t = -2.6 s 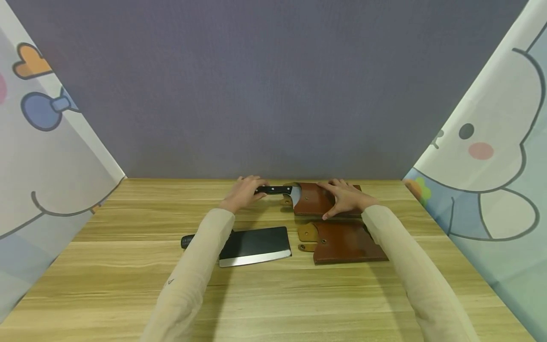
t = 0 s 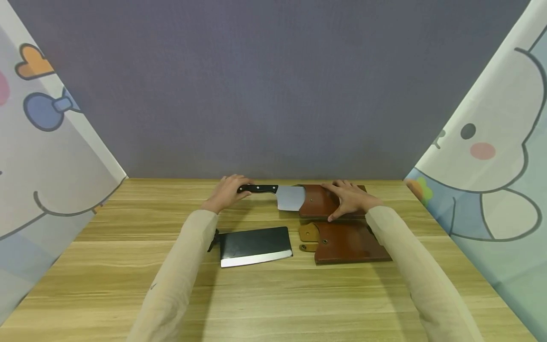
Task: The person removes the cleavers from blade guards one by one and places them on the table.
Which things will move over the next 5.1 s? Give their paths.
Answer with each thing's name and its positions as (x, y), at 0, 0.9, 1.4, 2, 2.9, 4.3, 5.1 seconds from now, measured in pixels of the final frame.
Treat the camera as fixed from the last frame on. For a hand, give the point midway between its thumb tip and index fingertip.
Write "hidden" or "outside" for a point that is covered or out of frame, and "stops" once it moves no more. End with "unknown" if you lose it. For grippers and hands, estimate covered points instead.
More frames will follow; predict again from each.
silver cleaver with black handle: (286, 196) (282, 196) (279, 196) (276, 196) (270, 196) (260, 196) (249, 198)
brown leather blade guard: (329, 201) (331, 202) (333, 202) (336, 203) (340, 203) (346, 202) (340, 201)
left hand: (250, 190) (245, 190) (242, 190) (239, 190) (233, 191) (220, 192) (208, 195)
right hand: (326, 203) (329, 204) (332, 204) (334, 205) (338, 204) (345, 204) (339, 203)

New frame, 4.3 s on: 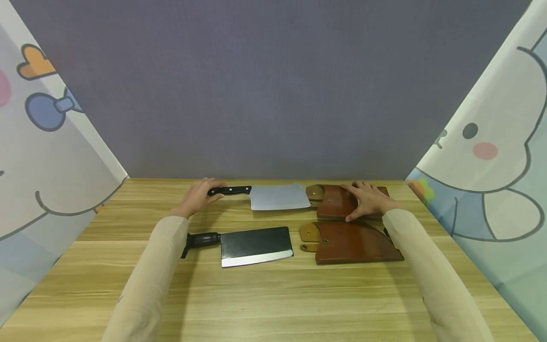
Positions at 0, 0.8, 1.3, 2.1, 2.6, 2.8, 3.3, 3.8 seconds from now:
silver cleaver with black handle: (261, 196) (250, 198) (242, 200) (236, 203) stops
brown leather blade guard: (347, 202) (342, 201) (336, 201) (331, 202) stops
left hand: (221, 192) (209, 195) (200, 198) (194, 201) stops
right hand: (346, 204) (340, 203) (335, 203) (328, 203) (328, 203) unknown

